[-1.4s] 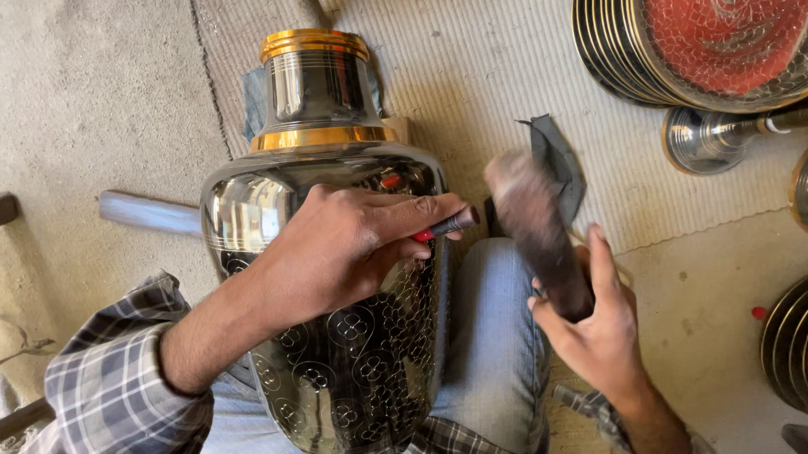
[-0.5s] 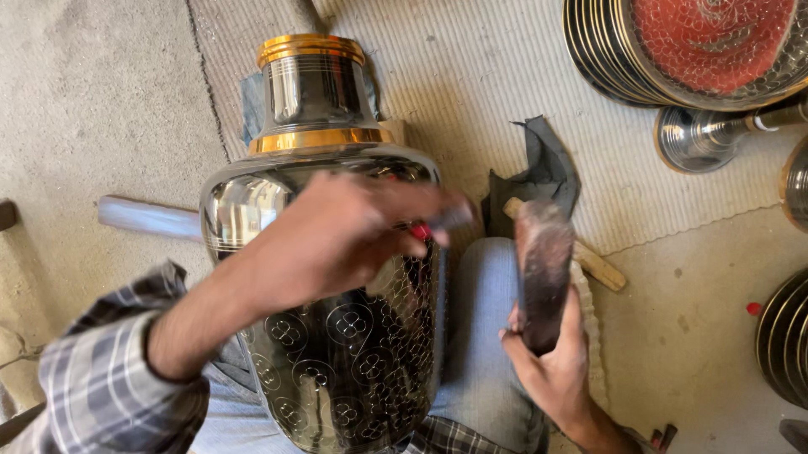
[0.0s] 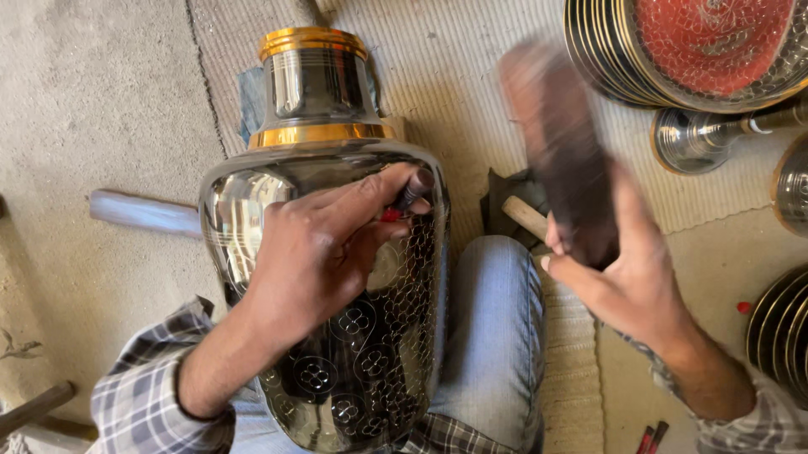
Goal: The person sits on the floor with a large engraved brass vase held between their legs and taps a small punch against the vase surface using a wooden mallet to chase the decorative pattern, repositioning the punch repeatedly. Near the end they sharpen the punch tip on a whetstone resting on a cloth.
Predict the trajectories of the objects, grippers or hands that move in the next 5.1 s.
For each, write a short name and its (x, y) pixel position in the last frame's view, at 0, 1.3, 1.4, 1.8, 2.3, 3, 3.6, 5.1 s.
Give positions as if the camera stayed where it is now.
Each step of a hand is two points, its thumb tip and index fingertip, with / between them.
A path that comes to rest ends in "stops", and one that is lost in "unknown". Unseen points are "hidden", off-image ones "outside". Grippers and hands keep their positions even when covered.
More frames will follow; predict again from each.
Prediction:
dark wooden mallet: (564, 158) (507, 195) (571, 158) (609, 238) (644, 360) (599, 330) (589, 344) (553, 221)
small red and steel punch: (408, 197) (406, 213) (418, 213) (448, 248) (451, 284) (449, 260) (452, 294) (424, 241)
left hand: (386, 221)/(407, 174) (400, 234)/(407, 188) (404, 237)/(422, 195) (409, 262)/(457, 231) (408, 292)/(481, 281) (422, 275)/(466, 247) (412, 292)/(469, 290) (406, 266)/(432, 221)
right hand: (556, 254)/(589, 153) (562, 257)/(570, 149) (558, 267)/(572, 167) (530, 308)/(565, 257) (523, 340)/(638, 335) (501, 349)/(541, 327) (495, 359)/(553, 341) (549, 302)/(568, 238)

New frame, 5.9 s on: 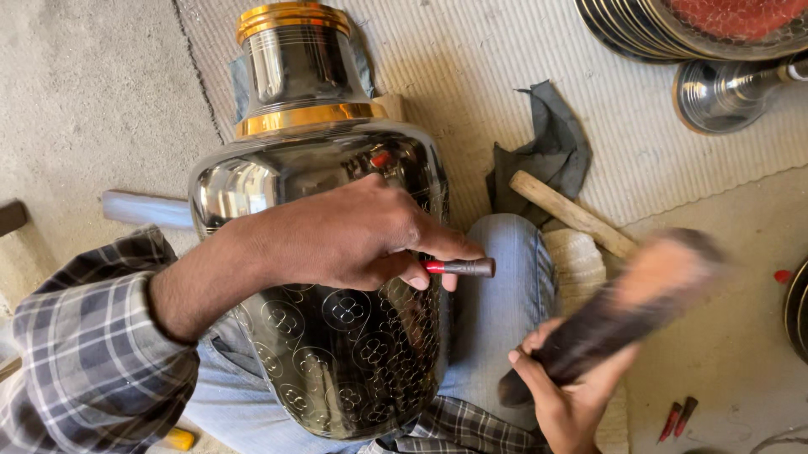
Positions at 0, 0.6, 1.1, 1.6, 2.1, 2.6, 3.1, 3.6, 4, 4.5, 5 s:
dark wooden mallet: (612, 315) (516, 271) (601, 106) (576, 104) (500, 210) (604, 267) (625, 278) (516, 229) (500, 184) (500, 206) (541, 259)
small red and steel punch: (460, 267) (434, 241) (326, 240) (358, 234) (387, 236) (453, 269) (464, 259) (443, 231) (356, 227) (397, 230) (455, 241)
left hand: (423, 275)/(479, 258) (395, 243)/(440, 226) (358, 246)/(320, 227) (377, 249)/(355, 215) (394, 247)/(389, 208) (418, 277)/(463, 260) (435, 267)/(484, 249) (421, 253)/(445, 208) (378, 238)/(352, 204) (404, 243)/(401, 206) (429, 256)/(465, 232)
right hand: (519, 350)/(613, 301) (518, 323)/(558, 273) (559, 224)/(583, 125) (628, 199)/(693, 65) (568, 255)/(563, 172) (528, 326)/(560, 282) (537, 328)/(596, 277) (539, 288)/(558, 219) (545, 238)/(558, 166) (582, 249)/(573, 166) (524, 329)/(564, 250)

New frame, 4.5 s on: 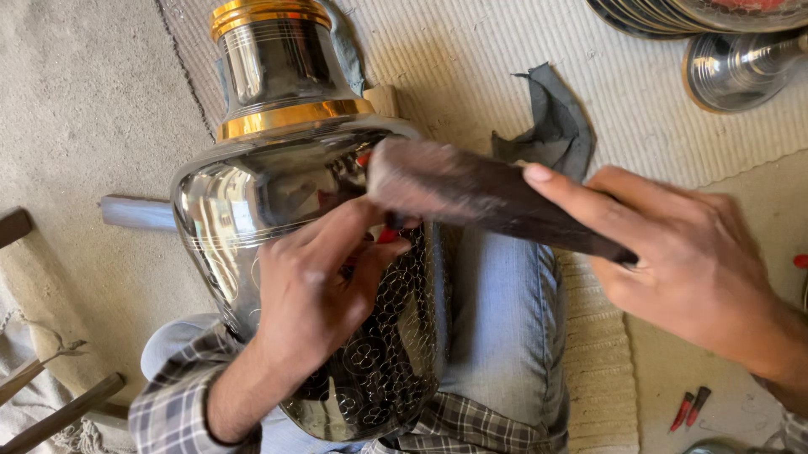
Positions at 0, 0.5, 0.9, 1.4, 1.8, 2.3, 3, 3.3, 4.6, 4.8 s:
dark wooden mallet: (499, 199) (545, 251) (567, 285) (622, 285) (528, 256) (566, 140) (537, 89) (455, 161) (548, 216) (589, 234)
small red and steel punch: (390, 228) (451, 237) (455, 263) (466, 249) (455, 237) (404, 205) (350, 233) (321, 236) (437, 207) (455, 226)
left hand: (398, 241)/(392, 204) (425, 254)/(461, 228) (421, 267)/(475, 254) (427, 251)/(484, 240) (424, 239)/(471, 227) (400, 229)/(399, 180) (360, 243)/(352, 219) (350, 232)/(316, 222) (415, 222)/(446, 188) (425, 236)/(474, 210)
right hand: (585, 241)/(573, 156) (528, 322)/(568, 241) (514, 336)/(543, 291) (531, 330)/(630, 264) (523, 316)/(560, 249) (551, 245)/(562, 158) (601, 210)/(638, 48) (587, 188)/(506, 131) (528, 277)/(573, 200) (528, 299)/(587, 231)

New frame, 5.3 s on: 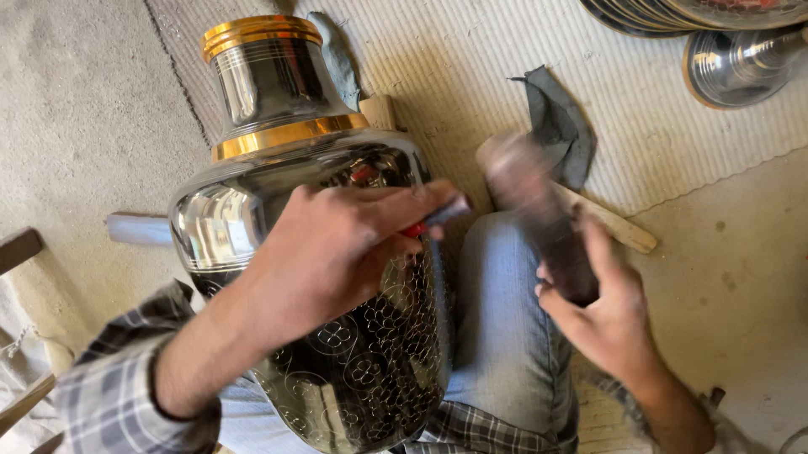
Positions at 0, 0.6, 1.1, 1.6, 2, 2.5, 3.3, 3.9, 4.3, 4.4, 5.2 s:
dark wooden mallet: (543, 221) (448, 172) (367, 214) (493, 185) (591, 241) (538, 243) (627, 283) (534, 221) (476, 174) (478, 122) (403, 122)
small red and steel punch: (437, 217) (342, 240) (306, 237) (262, 234) (430, 217) (444, 230) (453, 241) (433, 212) (361, 216) (351, 208) (302, 234)
left hand: (413, 234)/(442, 202) (354, 244)/(333, 223) (347, 270)/(297, 275) (320, 240)/(265, 214) (409, 231)/(440, 186) (416, 241)/(450, 216) (418, 251)/(477, 226) (401, 231)/(435, 190) (370, 223)/(355, 178) (360, 224)/(338, 182) (333, 236)/(292, 221)
right hand: (540, 284)/(576, 205) (580, 209)/(494, 123) (576, 199)/(436, 167) (533, 244)/(544, 181) (526, 309)/(552, 284) (537, 312)/(581, 257) (531, 322)/(620, 275) (552, 284)/(586, 217) (588, 211)/(544, 135) (586, 202)/(531, 121) (578, 212)/(498, 126)

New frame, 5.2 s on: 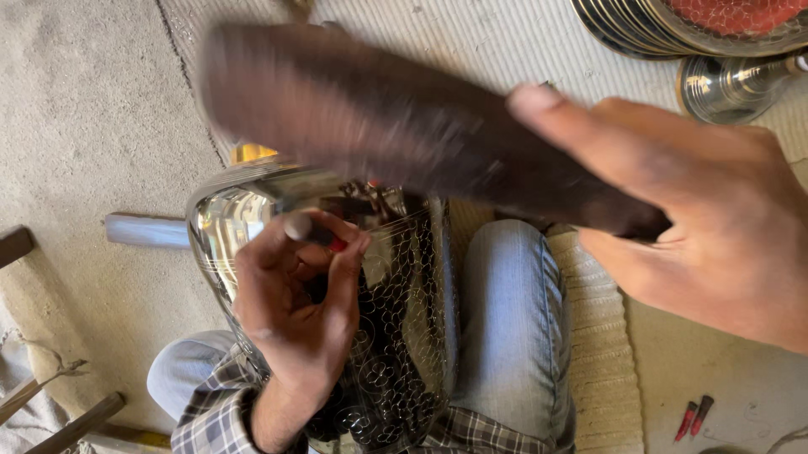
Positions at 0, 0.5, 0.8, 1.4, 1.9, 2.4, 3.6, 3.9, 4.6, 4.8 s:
dark wooden mallet: (423, 130) (484, 113) (469, 178) (484, 173) (634, 138) (535, 240) (625, 117) (486, 143) (692, 75) (474, 136)
small red and steel punch: (316, 236) (370, 209) (352, 223) (351, 232) (430, 204) (453, 237) (417, 196) (382, 207) (330, 221) (356, 206)
left hand: (346, 239)/(306, 224) (376, 238)/(366, 202) (365, 229)/(343, 207) (364, 225)/(341, 219) (417, 225)/(435, 184) (423, 241)/(470, 225) (404, 224)/(415, 180) (383, 214)/(387, 180) (357, 222)/(327, 215) (372, 217)/(349, 202)
right hand: (585, 220)/(521, 135) (585, 215)/(532, 118) (581, 220)/(518, 131) (579, 209)/(526, 124) (608, 241)/(660, 147) (535, 297)/(601, 222) (563, 231)/(596, 143) (558, 204)/(549, 134) (587, 187)/(568, 83) (569, 201)/(533, 131)

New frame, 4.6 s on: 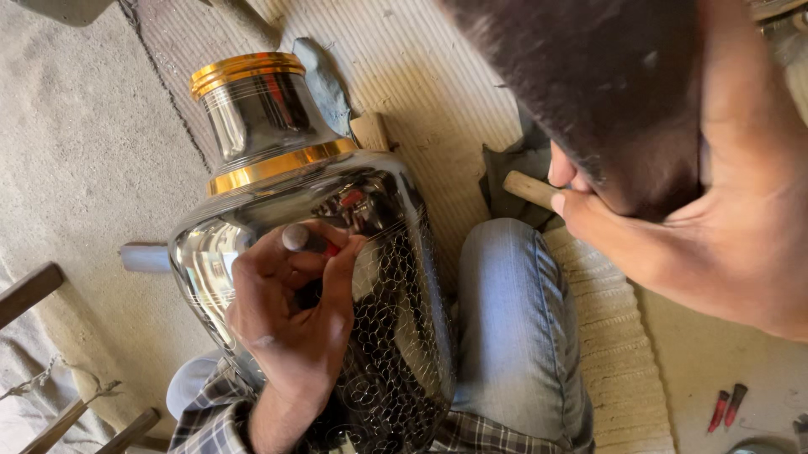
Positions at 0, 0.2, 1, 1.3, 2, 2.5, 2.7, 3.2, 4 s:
dark wooden mallet: (593, 88) (419, 154) (415, 88) (422, 185) (662, 195) (463, 181) (415, 182) (423, 201) (602, 357)
small red and steel punch: (309, 241) (337, 222) (294, 250) (329, 240) (428, 237) (374, 224) (339, 234) (239, 238) hidden
left hand: (338, 239)/(304, 236) (354, 232)/(330, 220) (327, 250)/(278, 235) (346, 237)/(315, 206) (406, 258)/(451, 222) (376, 234)/(375, 195) (342, 235)/(331, 203) (279, 247)/(236, 235) (204, 235)/(208, 200)
right hand: (561, 186)/(506, 91) (553, 198)/(496, 134) (515, 175)/(478, 97) (568, 181)/(455, 139) (560, 271)/(638, 187) (549, 218)/(533, 138) (546, 193)/(489, 120) (579, 201)/(506, 140) (585, 229)/(589, 200)

